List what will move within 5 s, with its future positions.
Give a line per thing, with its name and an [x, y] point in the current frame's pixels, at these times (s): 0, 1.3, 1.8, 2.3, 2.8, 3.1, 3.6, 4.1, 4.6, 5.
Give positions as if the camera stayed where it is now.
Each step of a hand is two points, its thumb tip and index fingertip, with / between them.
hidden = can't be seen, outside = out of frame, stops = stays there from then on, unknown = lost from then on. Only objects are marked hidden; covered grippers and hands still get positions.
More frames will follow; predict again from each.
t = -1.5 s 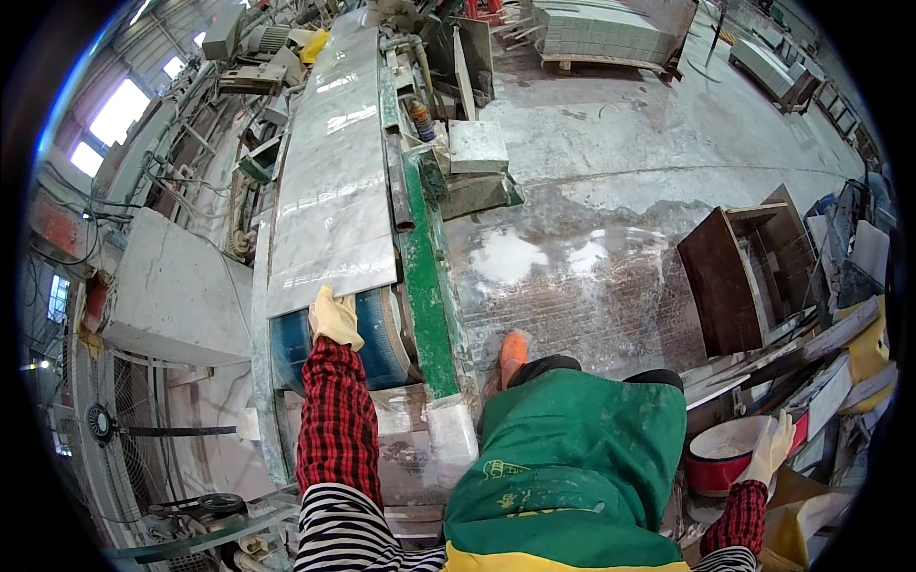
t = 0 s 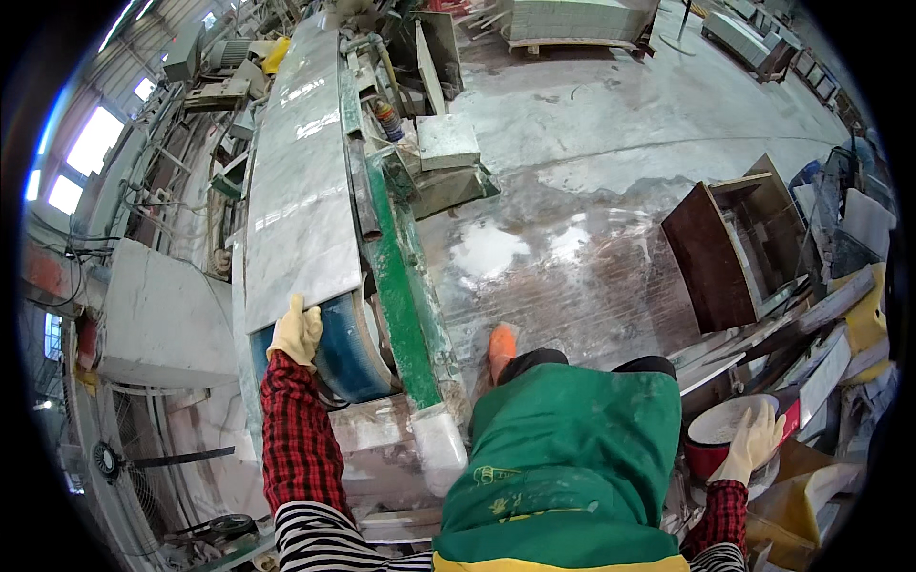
grey marble tile: [302, 293] [303, 272] stops
grey marble tile: [822, 380] [822, 380] [822, 380] [822, 380] [822, 380] [822, 380] [822, 380] [822, 380] [806, 402] [806, 396]
left hand: [297, 292]/[312, 307] [409, 289]/[401, 261] [408, 289]/[403, 263] [410, 289]/[406, 265] [413, 288]/[407, 264] [410, 291]/[408, 266] [408, 291]/[406, 266] [412, 290]/[407, 265] [417, 286]/[410, 264] [419, 280]/[419, 267]
right hand: [752, 414]/[767, 404] [797, 388]/[809, 384] [792, 390]/[805, 386] [787, 395]/[802, 389] [783, 399]/[799, 392] [780, 401]/[798, 394] [775, 406]/[794, 397] [764, 409]/[788, 399] [768, 413]/[798, 411] [779, 408]/[798, 395]

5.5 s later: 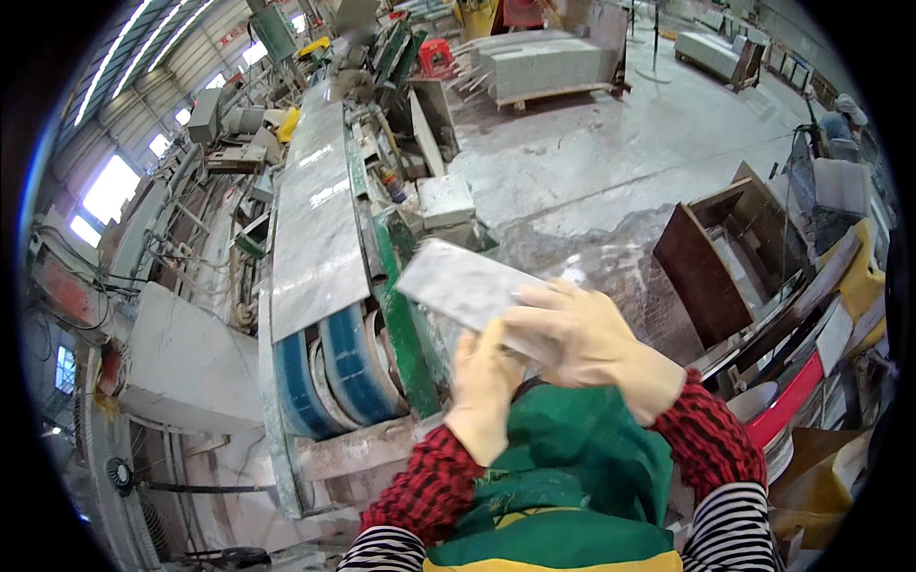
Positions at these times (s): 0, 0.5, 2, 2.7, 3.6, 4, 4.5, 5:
grey marble tile: [479, 296] [317, 348] [319, 340] [329, 328] [348, 309] stops
left hand: [496, 317]/[500, 294] [311, 359]/[313, 347] [310, 337]/[320, 329] [336, 335]/[327, 327] [409, 326]/[407, 303] stops
right hand: [546, 370]/[513, 322] [676, 311]/[679, 281] [778, 400]/[790, 387] [778, 396]/[795, 382] [805, 359]/[810, 360] [805, 361]/[812, 361] [801, 365]/[810, 364] [797, 371]/[809, 367]

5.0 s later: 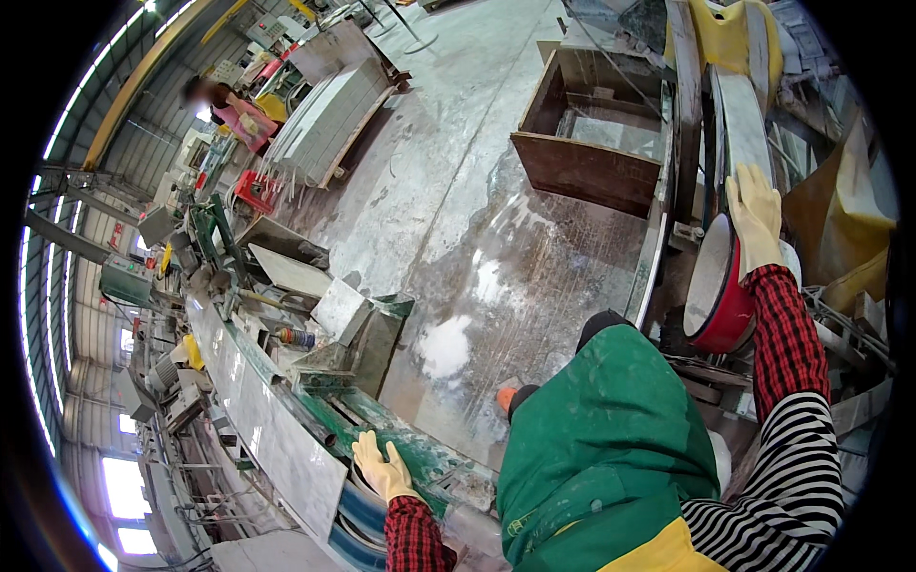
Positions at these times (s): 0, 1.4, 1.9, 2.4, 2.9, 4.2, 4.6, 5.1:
grey marble tile: [746, 140] [746, 140] [746, 140] [746, 140] [751, 182] [388, 458] [343, 515] [339, 503]
left hand: [384, 444]/[366, 432] [387, 443]/[372, 433] [388, 444]/[372, 434] [388, 445]/[373, 433] [387, 445]/[373, 434] [451, 424]/[442, 392] [353, 530]/[350, 514] [346, 507]/[347, 498]
right hand: [734, 181]/[743, 164] [734, 204]/[744, 185] [732, 213]/[742, 194] [733, 220]/[741, 202] [728, 227]/[744, 208] [532, 433]/[463, 407] [481, 394]/[436, 364] [743, 189]/[752, 168]

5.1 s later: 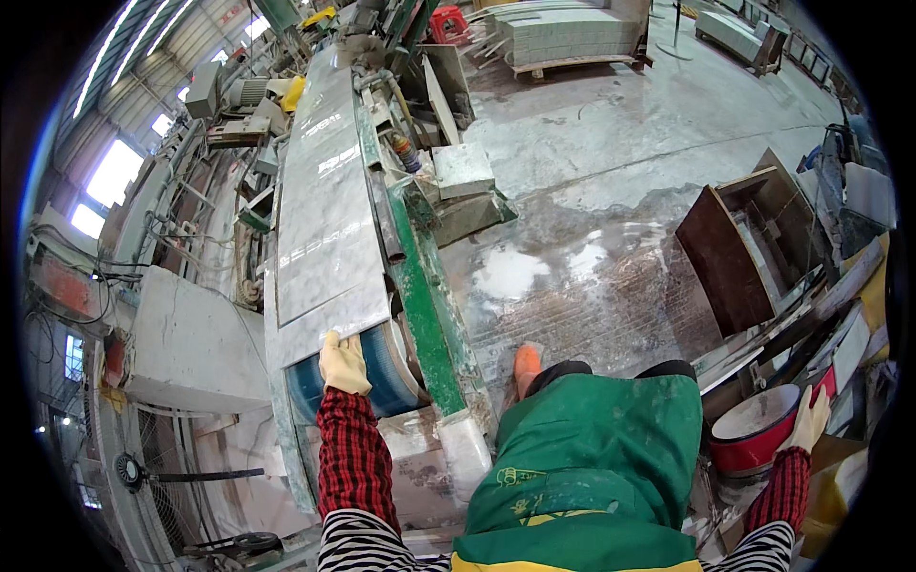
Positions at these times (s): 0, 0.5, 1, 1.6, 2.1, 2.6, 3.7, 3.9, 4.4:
grey marble tile: [334, 320] [333, 320] [332, 320] [327, 315] [328, 308] [332, 300] stops
left hand: [332, 329]/[338, 320] [331, 327]/[339, 321] [330, 323]/[338, 316] [330, 332]/[328, 329] [332, 318]/[329, 318] [430, 307]/[427, 277] [424, 307]/[410, 277] stops
right hand: [812, 389]/[825, 384] [806, 396]/[821, 392] [787, 414]/[816, 399] [795, 407]/[810, 401] [820, 380]/[834, 374] [820, 368]/[830, 371] stops

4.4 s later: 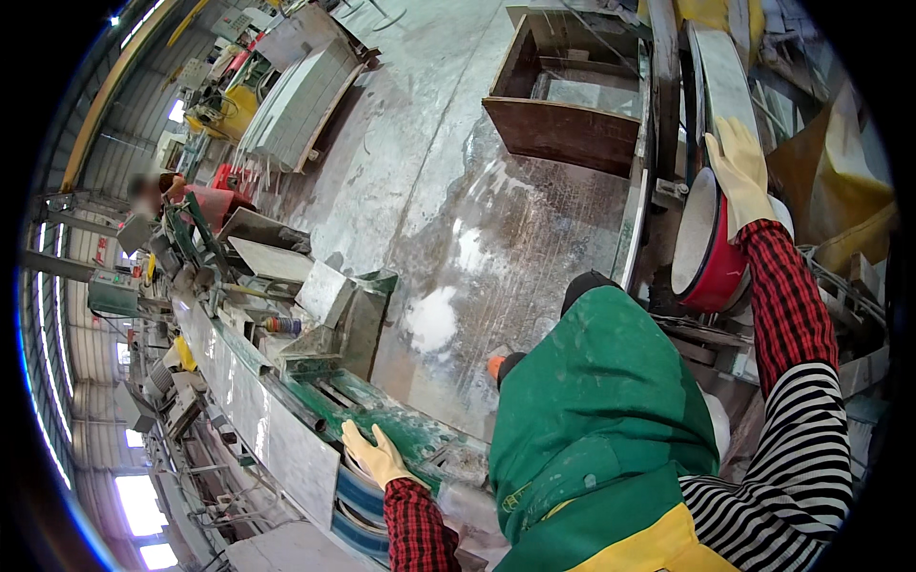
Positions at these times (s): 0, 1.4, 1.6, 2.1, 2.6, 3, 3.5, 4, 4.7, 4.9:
grey marble tile: [728, 97] [728, 97] [728, 97] [732, 129] [703, 131] [406, 431] [348, 506] [345, 492] [337, 490] [334, 499]
left hand: [374, 428]/[347, 422] [377, 427]/[353, 419] [377, 427]/[353, 418] [378, 426]/[356, 418] [380, 417]/[364, 405] [456, 415]/[448, 380] [355, 524]/[349, 508] [346, 504]/[342, 491] [340, 511]/[348, 497] [341, 497]/[335, 488]
right hand: [712, 133]/[719, 119] [713, 157]/[720, 136] [713, 159]/[720, 139] [713, 169]/[744, 147] [729, 188]/[730, 145] [556, 408]/[477, 381] [487, 287]/[454, 261] [732, 143]/[736, 125] [726, 173]/[733, 149] [727, 152]/[735, 130]

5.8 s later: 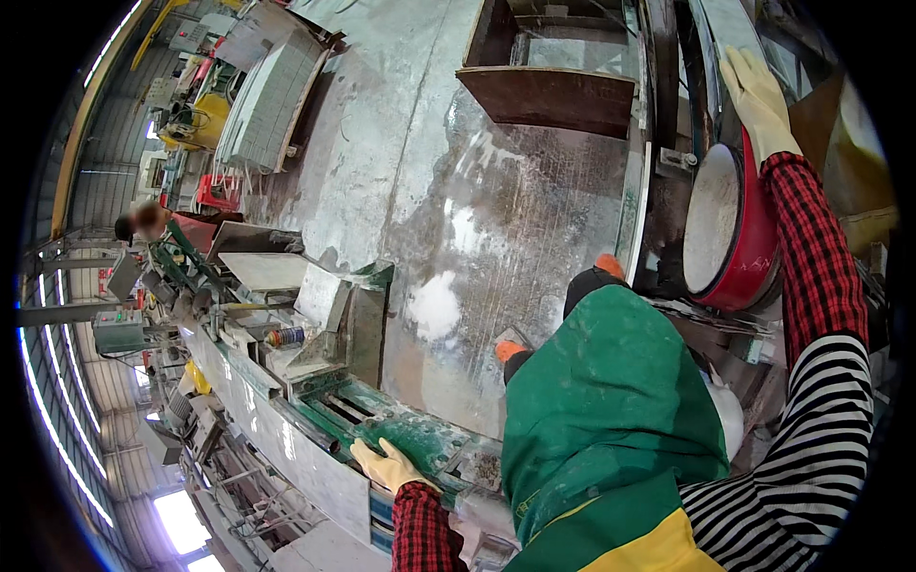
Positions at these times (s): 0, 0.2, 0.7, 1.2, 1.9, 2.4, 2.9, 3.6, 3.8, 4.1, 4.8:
right hand: [726, 60]/[729, 45] [728, 67]/[732, 49] [726, 71]/[730, 54] [725, 75]/[730, 64] [728, 87]/[733, 74] [730, 96]/[735, 81] [732, 106]/[737, 90] [736, 121]/[741, 102] [737, 125]/[741, 106] [739, 132]/[743, 111] [740, 152]/[745, 127]

